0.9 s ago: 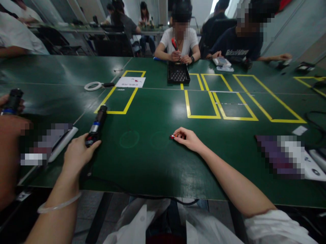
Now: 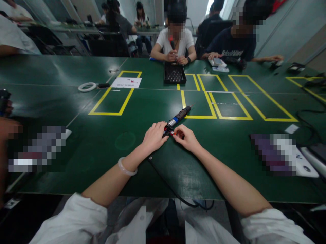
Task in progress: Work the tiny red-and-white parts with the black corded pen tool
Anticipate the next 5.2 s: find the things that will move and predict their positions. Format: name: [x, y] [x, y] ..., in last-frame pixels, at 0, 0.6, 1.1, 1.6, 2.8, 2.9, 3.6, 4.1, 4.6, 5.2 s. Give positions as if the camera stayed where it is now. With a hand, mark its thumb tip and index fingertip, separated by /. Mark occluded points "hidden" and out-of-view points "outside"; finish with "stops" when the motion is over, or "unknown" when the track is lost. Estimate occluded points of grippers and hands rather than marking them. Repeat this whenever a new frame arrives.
black corded electric screwdriver with blue band: [175, 121] [176, 121] [176, 121] [163, 121] [80, 127] stops
tiny red-and-white part: [173, 134] [170, 134] [170, 134] [155, 134] [71, 138] [79, 131] [172, 134] stops
left hand: [167, 136]/[168, 125] [168, 137]/[170, 125] [171, 135]/[170, 124] [157, 136]/[157, 121] [80, 136]/[72, 139] [87, 132]/[81, 133] [173, 132]/[175, 128] [173, 133]/[173, 133] stops

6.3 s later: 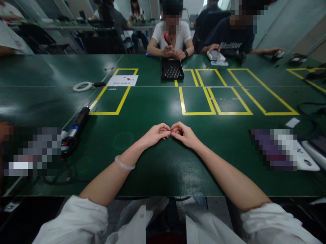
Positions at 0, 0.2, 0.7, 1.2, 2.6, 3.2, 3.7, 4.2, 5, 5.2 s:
black corded electric screwdriver with blue band: [75, 128] [75, 128] [75, 128] [75, 128] [75, 128] [80, 127] [138, 119] [169, 119] stops
tiny red-and-white part: [170, 131] [170, 131] [170, 132] [171, 132] [168, 135] [167, 135] [168, 134] [169, 131] [164, 135] [164, 134]
left hand: [172, 133]/[170, 132] [172, 134]/[170, 131] [171, 136]/[169, 131] [171, 136]/[169, 131] [88, 136]/[77, 129] [87, 142]/[83, 136] [138, 135]/[133, 122] [163, 136]/[164, 122] [167, 139]/[164, 123] [167, 138]/[165, 123]
right hand: [171, 134]/[171, 130] [172, 132]/[172, 131] [171, 135]/[172, 131] [172, 135]/[172, 133] [170, 137]/[171, 134] [170, 137]/[170, 134] [170, 136]/[171, 134] [170, 134]/[172, 131] [168, 137]/[166, 137] [167, 136]/[166, 136]

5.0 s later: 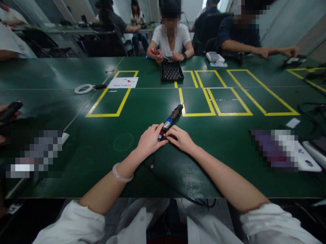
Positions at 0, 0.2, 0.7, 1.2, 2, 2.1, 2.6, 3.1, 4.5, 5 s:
black corded electric screwdriver with blue band: [169, 122] [169, 122] [169, 119] [165, 115] [126, 121] [119, 121] [81, 126] stops
tiny red-and-white part: [164, 136] [164, 135] [161, 131] [160, 127] [121, 135] [113, 136] [76, 140] [111, 119] [165, 126] [165, 127]
left hand: [167, 140]/[164, 124] [167, 139]/[165, 124] [164, 135]/[163, 121] [163, 129]/[163, 116] [124, 135]/[123, 123] [117, 135]/[115, 124] [79, 139]/[73, 135] [117, 122]/[114, 121] [166, 129]/[164, 127] [166, 129]/[164, 127]
right hand: [168, 138]/[166, 138] [167, 137]/[166, 137] [163, 134]/[165, 132] [162, 128]/[164, 128] [163, 129]/[163, 130] [163, 129]/[163, 131] [163, 130]/[163, 131] [163, 127]/[165, 131] [166, 125]/[167, 125] [166, 127]/[167, 126]

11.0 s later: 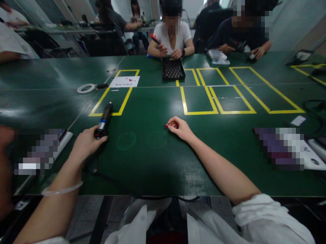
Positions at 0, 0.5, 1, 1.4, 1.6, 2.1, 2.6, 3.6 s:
black corded electric screwdriver with blue band: [103, 122] [159, 114] [168, 115] [168, 114] [168, 115] [169, 114] [169, 114] [159, 118]
tiny red-and-white part: [167, 125] [167, 125] [166, 128] [165, 128] [164, 128] [165, 127] [164, 127] [154, 132]
left hand: [106, 136]/[100, 128] [158, 129]/[156, 117] [165, 131]/[164, 117] [165, 132]/[165, 117] [166, 132]/[165, 118] [167, 129]/[165, 118] [167, 129]/[166, 117] [156, 133]/[156, 120]

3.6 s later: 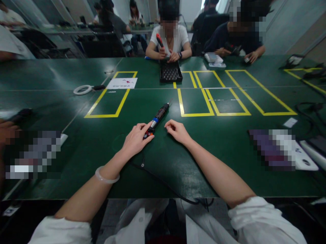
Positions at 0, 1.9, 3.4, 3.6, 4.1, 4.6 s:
black corded electric screwdriver with blue band: [155, 121] [71, 133] stops
tiny red-and-white part: [150, 134] hidden [163, 127] stops

